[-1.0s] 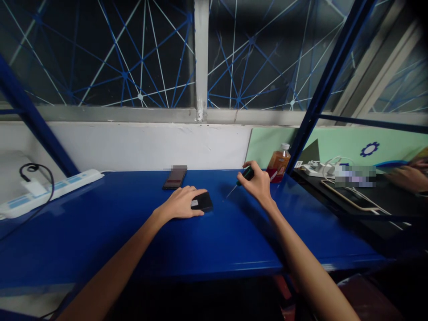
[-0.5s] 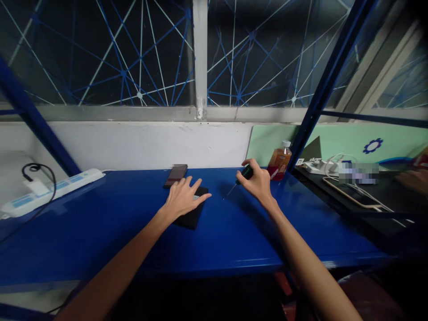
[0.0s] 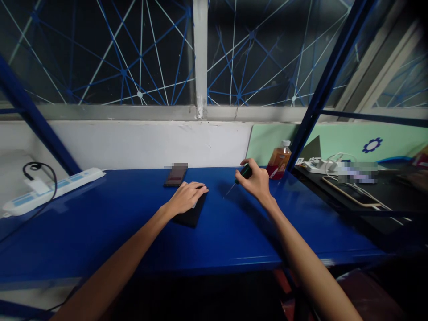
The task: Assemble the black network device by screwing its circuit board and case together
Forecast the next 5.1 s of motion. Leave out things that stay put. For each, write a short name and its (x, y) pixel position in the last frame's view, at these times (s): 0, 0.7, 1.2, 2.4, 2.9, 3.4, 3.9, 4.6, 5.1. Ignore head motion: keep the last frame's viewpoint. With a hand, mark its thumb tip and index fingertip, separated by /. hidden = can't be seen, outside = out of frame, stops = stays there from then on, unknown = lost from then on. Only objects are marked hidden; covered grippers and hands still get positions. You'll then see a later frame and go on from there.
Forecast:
black network device: (191, 207) (192, 205) (190, 204) (187, 203) (188, 203) (195, 192) stops
left hand: (204, 190)/(209, 191) (201, 189)/(197, 192) (207, 192)/(206, 196) (213, 200)/(215, 201) (213, 218)/(215, 188) (213, 202)/(212, 176) stops

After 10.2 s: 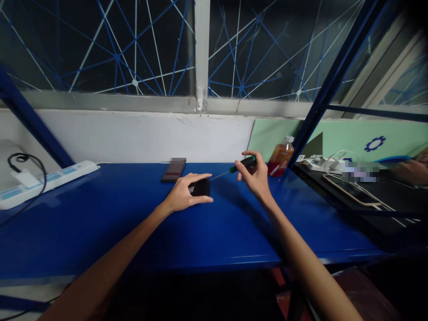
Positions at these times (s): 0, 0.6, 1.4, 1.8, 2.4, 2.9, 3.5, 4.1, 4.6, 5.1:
black network device: (194, 188) (195, 191) (189, 200) stops
green and black screwdriver: (236, 168) (235, 168) (236, 174) stops
left hand: (211, 199)/(213, 176) (213, 202)/(215, 180) (216, 217)/(217, 195) (216, 205)/(218, 193) (214, 202)/(213, 203) (210, 196)/(212, 198) (211, 197)/(211, 203) (211, 198)/(206, 205) (212, 197)/(211, 198) (212, 196)/(213, 197)
right hand: (236, 163)/(243, 155) (235, 165)/(241, 153) (235, 172)/(235, 163) (235, 171)/(236, 162) stops

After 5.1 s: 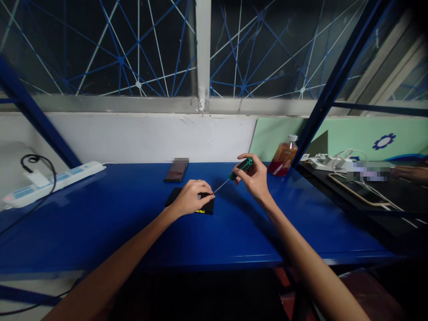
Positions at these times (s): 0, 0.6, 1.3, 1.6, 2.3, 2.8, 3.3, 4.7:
black network device: (191, 201) (191, 201) (191, 201) (191, 201) (191, 200) (196, 185) (196, 185) (194, 183)
green and black screwdriver: (235, 174) (237, 172) (240, 171) (238, 171) (240, 172) (243, 168) (240, 170) (239, 169)
left hand: (215, 196)/(215, 197) (215, 194)/(216, 196) (215, 191)/(218, 194) (214, 192)/(217, 194) (215, 217)/(221, 189) (213, 195)/(213, 171) (213, 194)/(213, 173) (212, 190)/(211, 172)
right hand: (235, 169)/(239, 159) (237, 167)/(242, 158) (239, 167)/(244, 157) (238, 167)/(243, 157) (239, 166)/(244, 157) (244, 162)/(249, 154) (240, 164)/(247, 155) (246, 160)/(247, 154)

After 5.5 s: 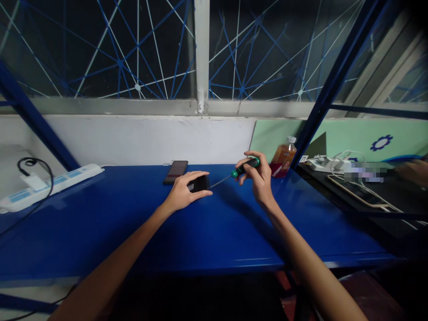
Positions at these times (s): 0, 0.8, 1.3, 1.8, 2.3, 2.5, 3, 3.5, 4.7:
black network device: (193, 185) (194, 186) (195, 186) (195, 186) (194, 186) (194, 186) (194, 186) (194, 186) (191, 200)
left hand: (211, 192)/(210, 174) (212, 193)/(211, 175) (213, 194)/(211, 176) (213, 194)/(211, 176) (213, 194)/(211, 176) (213, 194)/(211, 175) (213, 194)/(211, 176) (212, 194)/(211, 176) (218, 212)/(219, 186)

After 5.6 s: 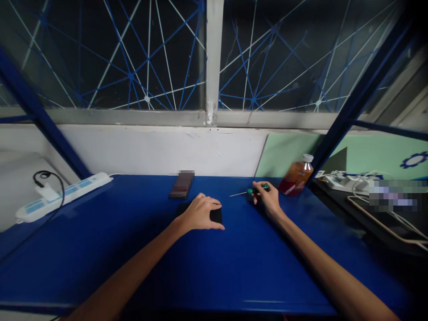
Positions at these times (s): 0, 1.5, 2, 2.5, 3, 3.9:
green and black screwdriver: (253, 191) (246, 197) (247, 203) (248, 206) (248, 208) (251, 213)
left hand: (226, 233)/(225, 210) (220, 226)/(220, 206) stops
right hand: (253, 183)/(257, 186) (248, 188)/(251, 193) (246, 199)/(250, 197) (247, 200)/(252, 203) (247, 200)/(251, 204) (250, 216)/(251, 218)

